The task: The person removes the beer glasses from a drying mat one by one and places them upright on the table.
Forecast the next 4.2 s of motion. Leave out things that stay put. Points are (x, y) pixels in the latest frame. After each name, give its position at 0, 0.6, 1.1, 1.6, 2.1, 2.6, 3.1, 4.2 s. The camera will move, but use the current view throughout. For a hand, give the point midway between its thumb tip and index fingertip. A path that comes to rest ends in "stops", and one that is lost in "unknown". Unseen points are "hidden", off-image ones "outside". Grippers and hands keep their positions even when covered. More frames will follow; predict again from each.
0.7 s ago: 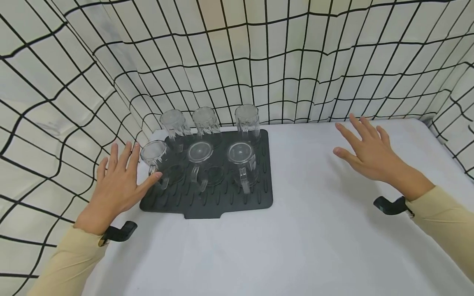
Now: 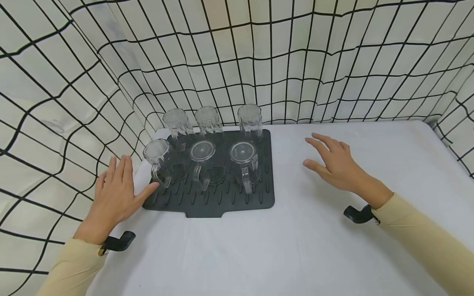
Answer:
left hand: (135, 169) (137, 179) (150, 186) (156, 190) stops
right hand: (295, 151) (273, 162) (259, 170) (246, 177) (242, 179) (238, 185) (237, 188) (240, 184)

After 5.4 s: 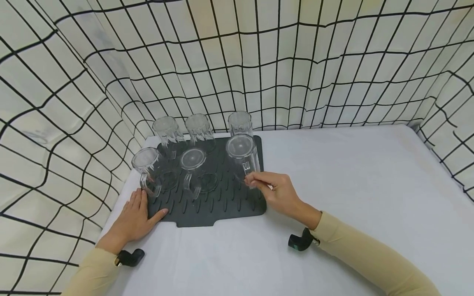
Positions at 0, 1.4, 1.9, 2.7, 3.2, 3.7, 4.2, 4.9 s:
clear glass beer mug: (244, 158) (254, 152) (253, 151) (247, 155) (248, 154) (250, 155) (254, 155) (257, 157)
left hand: (147, 201) (126, 186) (116, 175) (145, 163) (184, 162) (210, 162) (225, 164) (232, 167)
right hand: (238, 183) (249, 180) (251, 176) (256, 173) (255, 175) (256, 177) (258, 178) (260, 182)

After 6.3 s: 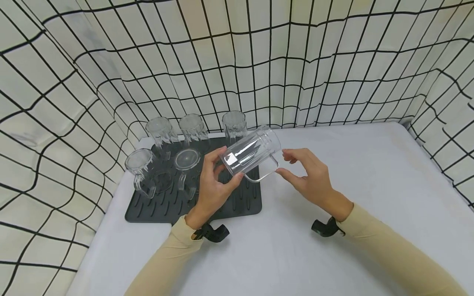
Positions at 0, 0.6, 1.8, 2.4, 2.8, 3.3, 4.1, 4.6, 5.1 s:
clear glass beer mug: (251, 151) (254, 151) (260, 150) (260, 147) (260, 146) (262, 144) (276, 133) (284, 130) (289, 130)
left hand: (224, 161) (227, 160) (234, 160) (234, 160) (231, 158) (211, 150) (167, 152) (142, 163) (130, 174)
right hand: (270, 161) (274, 165) (270, 170) (273, 167) (273, 166) (274, 162) (282, 152) (284, 150) (287, 149)

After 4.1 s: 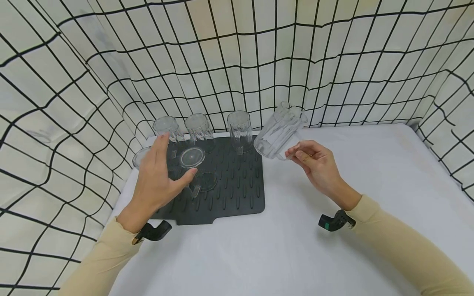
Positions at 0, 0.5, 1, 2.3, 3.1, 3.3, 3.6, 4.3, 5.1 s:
clear glass beer mug: (281, 132) (288, 130) (293, 130) (289, 133) stops
left hand: (173, 150) (150, 161) (137, 171) (144, 195) (146, 198) stops
right hand: (286, 151) (288, 150) (291, 149) (285, 149) (281, 150) (281, 150) (280, 150) (289, 144) (270, 152)

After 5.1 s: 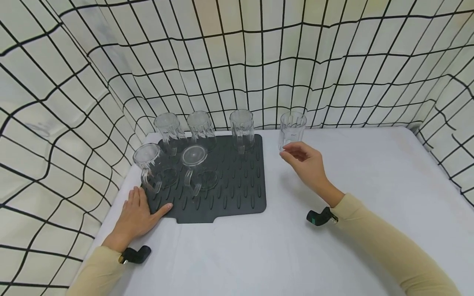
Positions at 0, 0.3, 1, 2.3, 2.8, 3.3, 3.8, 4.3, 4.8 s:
right hand: (273, 152) (259, 159) (229, 175) (198, 184) (190, 185) (186, 187) (185, 189) (181, 189) (179, 188)

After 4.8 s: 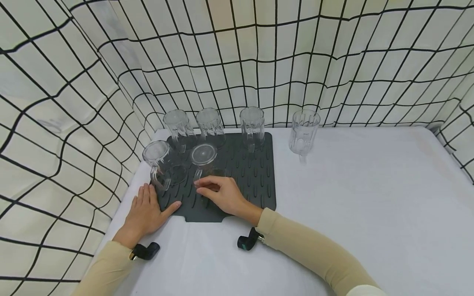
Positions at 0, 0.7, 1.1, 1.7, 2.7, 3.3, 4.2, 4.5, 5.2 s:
clear glass beer mug: (208, 165) (211, 162) (214, 161) (218, 161) (231, 157) (231, 158) (240, 158) (244, 156) (253, 141)
right hand: (188, 187) (196, 184) (200, 183) (206, 182) (224, 181) (233, 183) (244, 181) (247, 178) (258, 164)

